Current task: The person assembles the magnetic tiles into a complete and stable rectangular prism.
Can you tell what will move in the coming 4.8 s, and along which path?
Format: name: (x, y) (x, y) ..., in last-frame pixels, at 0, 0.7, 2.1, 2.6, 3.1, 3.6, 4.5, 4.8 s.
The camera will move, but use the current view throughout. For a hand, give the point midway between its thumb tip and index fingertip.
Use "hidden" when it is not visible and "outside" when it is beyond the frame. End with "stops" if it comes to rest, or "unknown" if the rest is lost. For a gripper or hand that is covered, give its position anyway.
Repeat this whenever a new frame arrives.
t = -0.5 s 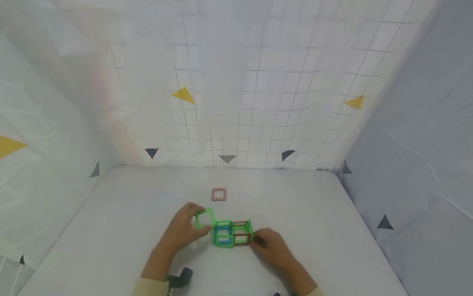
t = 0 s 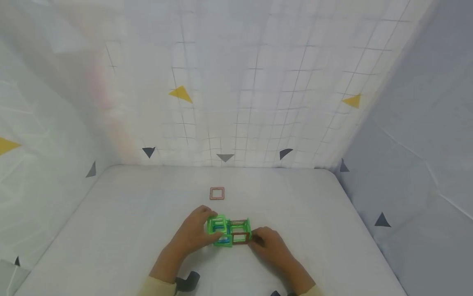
left hand: (225, 225) (230, 226) (214, 203) (213, 200) (212, 197) (214, 194) (219, 195) (220, 195)

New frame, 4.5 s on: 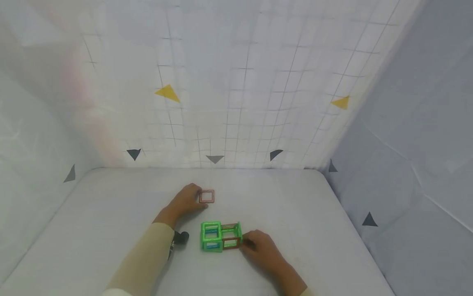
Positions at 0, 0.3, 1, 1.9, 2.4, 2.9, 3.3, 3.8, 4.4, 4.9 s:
red square magnetic tile: (207, 197) (208, 197) (209, 197) (209, 198) (208, 200) (208, 200) (206, 198) (208, 195) (212, 196) (217, 201)
left hand: (209, 198) (210, 198) (211, 196) (212, 203) (211, 205) (210, 204) (210, 200) (212, 197) (216, 199) (221, 204)

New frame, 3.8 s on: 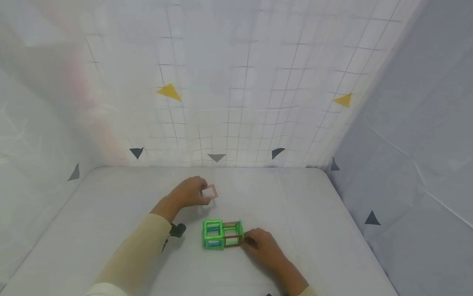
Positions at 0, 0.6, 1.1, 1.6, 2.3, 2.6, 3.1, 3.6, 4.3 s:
red square magnetic tile: (210, 193) (213, 194) (218, 199) (222, 207) (227, 215) (228, 218) (231, 223) (232, 226) (233, 227)
left hand: (213, 195) (218, 197) (222, 202) (227, 209) (232, 218) (233, 220) (236, 225) (237, 229) (239, 229)

